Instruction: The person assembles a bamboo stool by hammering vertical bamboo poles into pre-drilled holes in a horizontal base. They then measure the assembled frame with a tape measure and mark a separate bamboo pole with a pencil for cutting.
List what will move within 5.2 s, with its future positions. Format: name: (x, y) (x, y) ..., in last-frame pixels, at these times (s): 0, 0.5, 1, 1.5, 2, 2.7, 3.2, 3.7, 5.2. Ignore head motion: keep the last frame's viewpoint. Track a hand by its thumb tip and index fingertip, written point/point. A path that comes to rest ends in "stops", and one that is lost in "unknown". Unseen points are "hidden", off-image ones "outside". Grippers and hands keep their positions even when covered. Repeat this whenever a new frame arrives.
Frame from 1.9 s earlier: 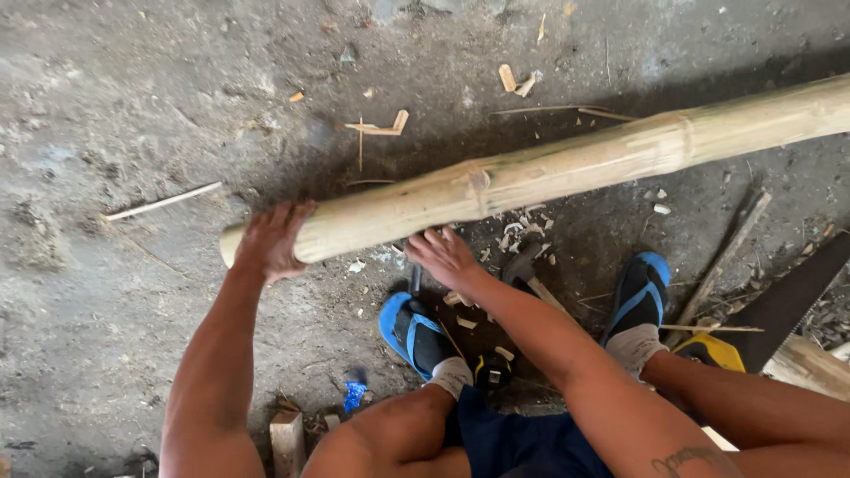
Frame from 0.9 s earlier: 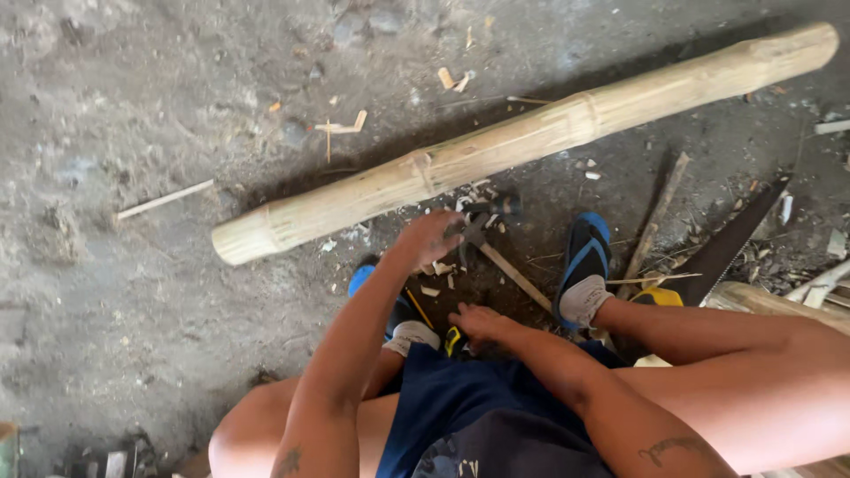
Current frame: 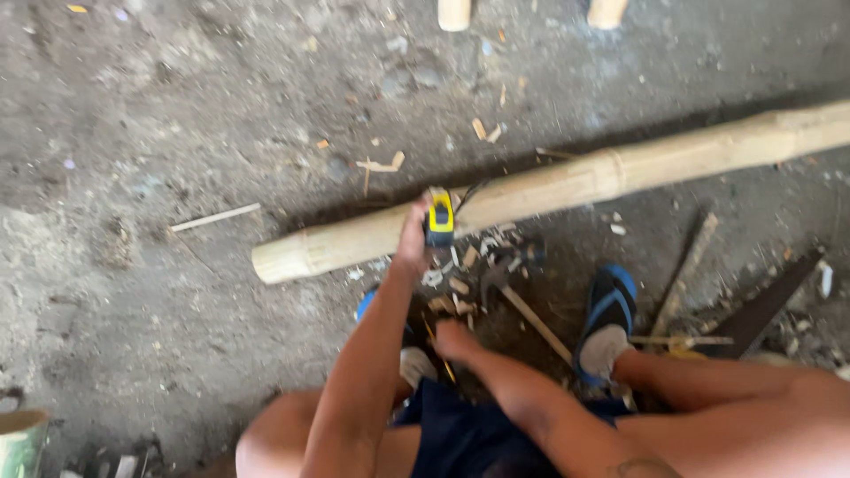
yellow and black tape measure: (440, 218) (425, 211) (445, 188) (516, 207) (579, 188) (594, 183) (583, 195) (585, 194) (362, 241)
yellow pencil: (440, 349) (477, 240) (539, 116) (732, 165) (740, 146) (797, 122) (768, 133) (754, 136) (483, 168)
left hand: (424, 203)/(445, 208) (426, 185)/(436, 185) (479, 164)/(458, 149) (550, 181)/(539, 178) (612, 159)/(596, 160) (585, 163)/(568, 162) (590, 162)/(572, 161) (591, 161)/(574, 160) (379, 210)/(367, 200)
right hand: (429, 345)/(441, 341) (461, 242)/(465, 253) (540, 145)/(546, 141) (736, 142)/(725, 153) (723, 136)/(710, 153) (791, 118)/(759, 132) (703, 147)/(710, 140) (696, 152)/(707, 148) (457, 195)/(457, 192)

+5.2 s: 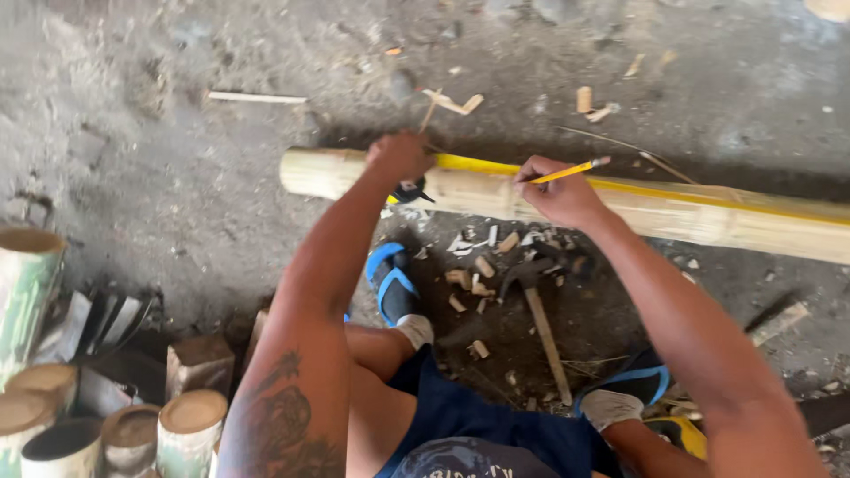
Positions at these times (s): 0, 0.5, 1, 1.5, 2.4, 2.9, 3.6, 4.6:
yellow and black tape measure: (406, 189) (343, 190) (343, 190) (342, 193) (344, 191) (343, 191) (343, 190) (491, 218)
yellow pencil: (564, 173) (443, 182) (394, 176) (413, 190) (461, 185) (465, 187) (407, 195) (682, 232)
left hand: (435, 163)/(427, 144) (352, 159)/(343, 143) (348, 156)/(344, 147) (347, 159)/(344, 144) (355, 157)/(349, 145) (354, 156)/(348, 143) (353, 156)/(348, 141) (533, 204)/(528, 180)
right hand: (523, 186)/(524, 182) (418, 176)/(418, 172) (366, 168)/(374, 166) (390, 180)/(393, 178) (432, 175)/(440, 176) (439, 177)/(445, 182) (386, 207)/(393, 167) (679, 216)/(658, 207)

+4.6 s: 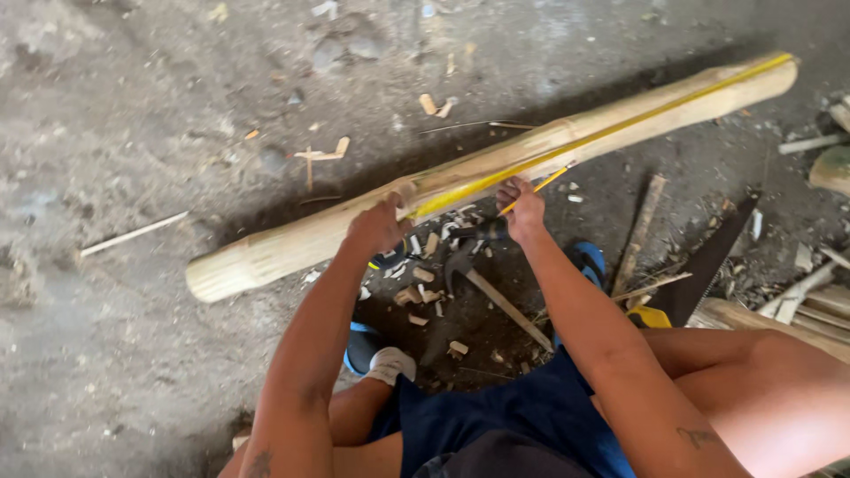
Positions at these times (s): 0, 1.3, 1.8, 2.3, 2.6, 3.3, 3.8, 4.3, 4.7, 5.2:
yellow and black tape measure: (388, 252) (442, 215) (442, 216) (441, 216) (440, 216) (450, 210) (435, 217) (440, 223) stops
yellow pencil: (537, 189) (577, 117) (579, 120) (578, 119) (578, 119) (694, 70) (693, 86) (525, 188) (521, 187) (517, 188)
left hand: (411, 223)/(398, 207) (436, 189)/(425, 186) (439, 189)/(429, 186) (437, 189)/(427, 187) (438, 189)/(428, 186) (441, 189)/(426, 189) (434, 193)/(417, 176) (438, 192)/(428, 183) stops
right hand: (528, 178)/(510, 178) (556, 134)/(557, 153) (560, 137)/(557, 150) (558, 137)/(558, 149) (567, 134)/(565, 148) (668, 93)/(669, 98) (662, 90)/(641, 97) (492, 185)/(489, 179) (487, 183)/(487, 180) (489, 191)/(492, 190)

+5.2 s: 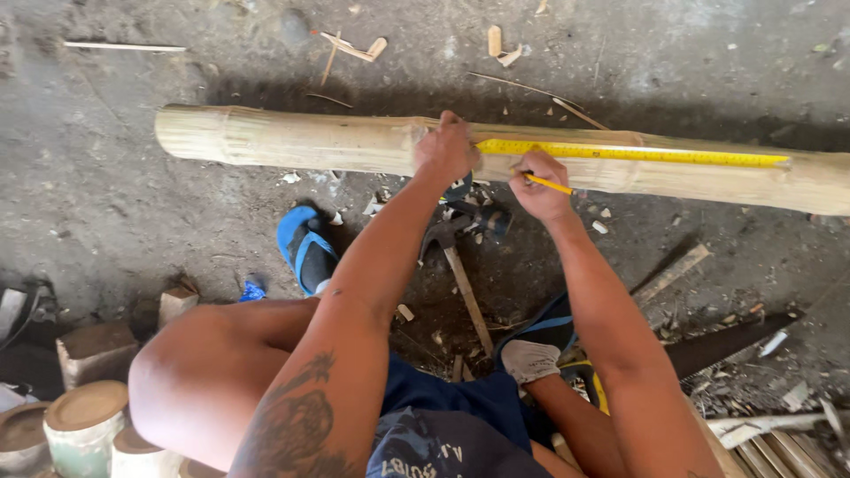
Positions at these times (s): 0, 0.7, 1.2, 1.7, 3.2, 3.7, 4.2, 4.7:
yellow and black tape measure: (457, 186) (380, 215) (372, 244) (393, 242) (366, 243) (366, 243) (366, 243) (409, 231)
yellow pencil: (549, 185) (595, 164) (579, 164) (552, 151) (354, 123) (354, 122) (404, 154) (443, 206)
left hand: (469, 152)/(464, 134) (424, 198)/(420, 195) (407, 227)/(404, 233) (416, 238)/(411, 224) (294, 160)/(273, 101) (298, 159)/(279, 98) (297, 146)/(270, 90) (416, 259)/(417, 205)
right hand: (518, 174)/(522, 175) (587, 146)/(571, 148) (537, 142)/(536, 148) (517, 142)/(522, 142) (328, 119)/(331, 119) (329, 118)/(332, 119) (388, 169)/(390, 173) (422, 224)/(433, 226)

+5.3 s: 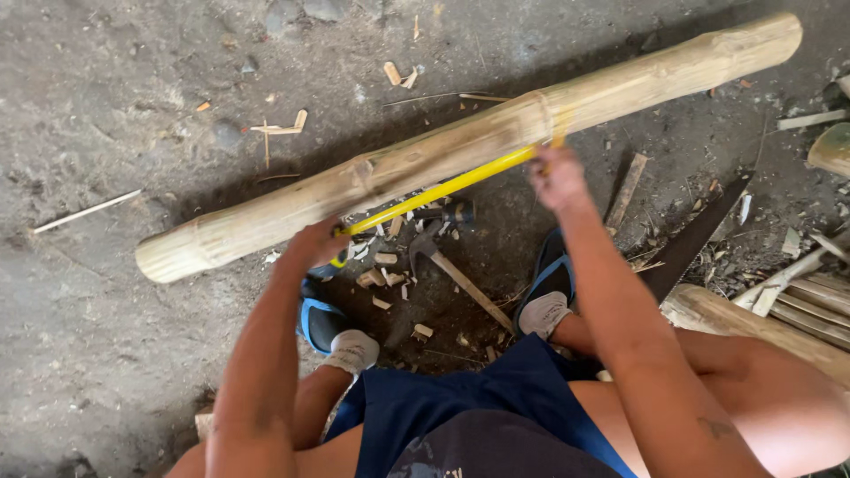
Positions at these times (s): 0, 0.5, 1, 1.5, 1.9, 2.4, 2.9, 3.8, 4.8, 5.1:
yellow and black tape measure: (329, 258) (259, 256) (185, 261) (202, 248) (200, 249) (209, 248) (253, 272) (357, 314) stops
yellow pencil: (558, 135) (461, 130) (458, 125) (464, 122) (450, 120) (446, 118) (443, 116) (304, 217) (291, 233) (264, 167)
left hand: (348, 240)/(340, 228) (283, 230)/(266, 225) (211, 244)/(187, 239) (222, 242)/(203, 235) (224, 239)/(213, 240) (222, 237)/(210, 230) (272, 241)/(261, 230) (259, 244)/(237, 219) (275, 246)/(248, 200) (320, 235)/(317, 222)
right hand: (535, 151)/(538, 147) (440, 159)/(447, 155) (434, 150)/(445, 149) (445, 142)/(450, 145) (437, 146)/(443, 145) (443, 144)/(442, 139) (437, 141)/(434, 138) (277, 221)/(276, 217) (272, 229)/(261, 218) (241, 169)/(230, 162)

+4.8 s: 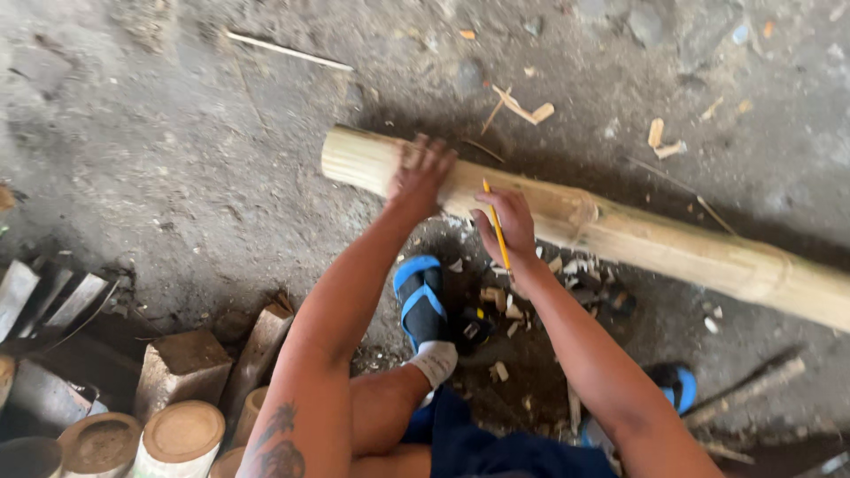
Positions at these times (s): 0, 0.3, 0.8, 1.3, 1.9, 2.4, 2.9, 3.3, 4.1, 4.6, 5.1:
yellow and black tape measure: (473, 327) (473, 327) (480, 305) (494, 265) outside outside hidden hidden hidden hidden hidden
yellow pencil: (497, 228) (539, 162) (537, 163) (481, 155) outside outside hidden hidden hidden hidden hidden
left hand: (444, 210)/(459, 154) (494, 233)/(499, 219) (472, 303)/(484, 261) (471, 198)/(468, 176) (447, 438)/(397, 404) outside unknown
right hand: (481, 210)/(483, 195) (516, 145)/(512, 132) (501, 139)/(492, 134) (482, 187)/(465, 186) (700, 99)/(660, 85) outside/(827, 166) unknown

